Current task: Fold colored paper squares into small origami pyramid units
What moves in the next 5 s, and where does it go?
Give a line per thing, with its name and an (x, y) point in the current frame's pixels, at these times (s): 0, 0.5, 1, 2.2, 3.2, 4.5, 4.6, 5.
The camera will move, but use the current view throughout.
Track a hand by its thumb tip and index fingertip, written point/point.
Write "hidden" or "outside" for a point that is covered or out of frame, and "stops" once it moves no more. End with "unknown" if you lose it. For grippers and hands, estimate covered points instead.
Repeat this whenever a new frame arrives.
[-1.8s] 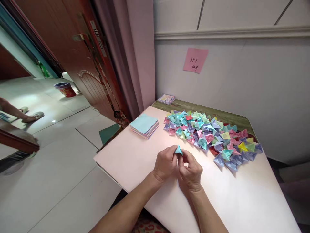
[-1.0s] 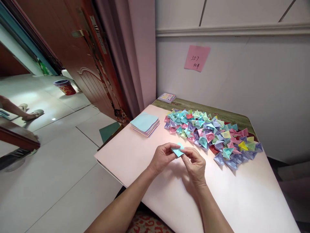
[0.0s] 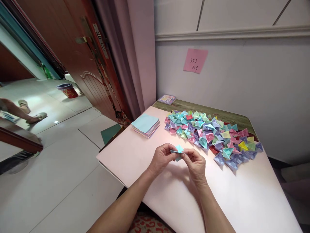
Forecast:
light blue folded origami unit: (178, 152) (179, 152) (179, 153) (181, 161) (175, 153) (176, 151) (176, 152) (174, 156)
left hand: (180, 154)/(177, 152) (179, 154)/(178, 154) (179, 152)/(176, 153) (181, 159)/(180, 155) (176, 156)/(174, 152) (180, 154)/(176, 159) (180, 155)/(175, 159) (177, 154)/(179, 156)
right hand: (182, 155)/(183, 153) (182, 154)/(183, 153) (182, 152)/(186, 149) (181, 152)/(180, 154) (178, 155)/(176, 154) (181, 152)/(180, 155) (182, 152)/(179, 155) (178, 158)/(178, 159)

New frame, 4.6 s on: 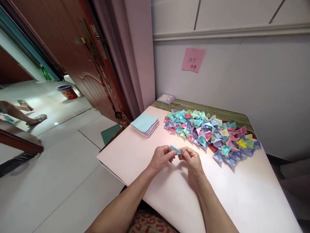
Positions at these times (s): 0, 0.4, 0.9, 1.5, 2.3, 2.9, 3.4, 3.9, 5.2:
left hand: (178, 153)/(174, 157) (176, 153)/(178, 155) (172, 153)/(176, 155) (178, 152)/(177, 154) (177, 151)/(176, 152) (176, 152)/(179, 148) (179, 152)/(175, 146) (178, 153)/(178, 149) (177, 151)/(174, 144)
right hand: (181, 150)/(178, 153) (176, 156)/(177, 157) (173, 156)/(175, 157) (174, 155)/(174, 155) (178, 152)/(176, 154) (181, 152)/(180, 149) (179, 151)/(181, 147) (181, 151)/(179, 148) (177, 153)/(180, 147)

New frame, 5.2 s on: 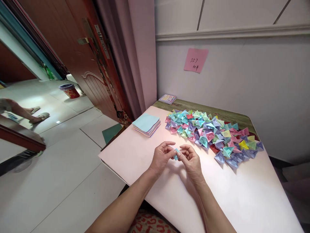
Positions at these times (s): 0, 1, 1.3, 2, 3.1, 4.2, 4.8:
left hand: (178, 151)/(175, 145) (176, 149)/(174, 153) (176, 150)/(173, 154) (175, 150)/(174, 154) (180, 152)/(179, 154) (165, 148)/(167, 145) (174, 151)/(175, 151)
right hand: (178, 153)/(181, 148) (176, 154)/(176, 156) (175, 157)/(176, 157) (176, 156)/(175, 156) (180, 152)/(179, 154) (188, 149)/(187, 144) (182, 152)/(179, 147)

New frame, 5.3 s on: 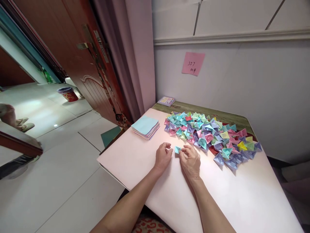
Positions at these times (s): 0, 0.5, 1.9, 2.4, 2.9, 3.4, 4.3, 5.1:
light blue folded origami unit: (178, 150) (178, 148) (176, 157) stops
left hand: (172, 149)/(172, 147) (178, 150)/(176, 146) (169, 157)/(175, 158) (172, 157)/(173, 157) (174, 156)/(175, 156) (172, 156)/(173, 157) (173, 159)/(172, 159) (175, 159)/(173, 159)
right hand: (181, 150)/(181, 151) (183, 151)/(182, 149) (183, 158)/(178, 158) (179, 157)/(180, 159) (179, 158)/(177, 158) (179, 158)/(178, 158) (178, 162)/(177, 162) (180, 160)/(179, 161)

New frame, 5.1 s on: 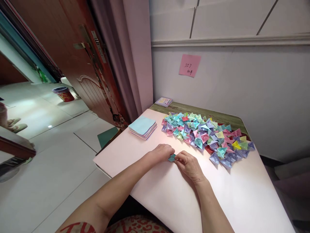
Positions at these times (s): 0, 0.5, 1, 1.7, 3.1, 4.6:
light blue folded origami unit: (172, 157) (173, 153) (174, 136) (175, 116) hidden hidden
left hand: (172, 158)/(170, 158) (169, 152)/(170, 153) (173, 129)/(177, 129) (172, 122)/(176, 122) (144, 123)/(137, 122) (145, 130)/(143, 131)
right hand: (176, 160)/(175, 160) (181, 153)/(180, 146) (186, 148)/(184, 146) (185, 147)/(182, 145) (182, 150)/(180, 149) unknown

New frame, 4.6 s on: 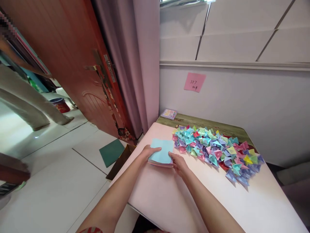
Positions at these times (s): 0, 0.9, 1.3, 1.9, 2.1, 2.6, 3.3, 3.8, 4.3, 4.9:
stack of colored paper squares: (162, 153) (179, 165) (181, 165) (179, 165) (177, 162) (144, 165) (144, 156) (149, 154) stops
light blue paper square: hidden hidden hidden hidden hidden hidden hidden (149, 150) (148, 150) (194, 168)
left hand: (162, 149)/(159, 149) (175, 174)/(171, 157) (179, 179)/(169, 152) (177, 177)/(168, 156) (174, 171)/(168, 155) (143, 163)/(146, 155) (145, 153)/(142, 148) (148, 149)/(143, 143) (159, 159)/(154, 151) (184, 177)/(189, 175)

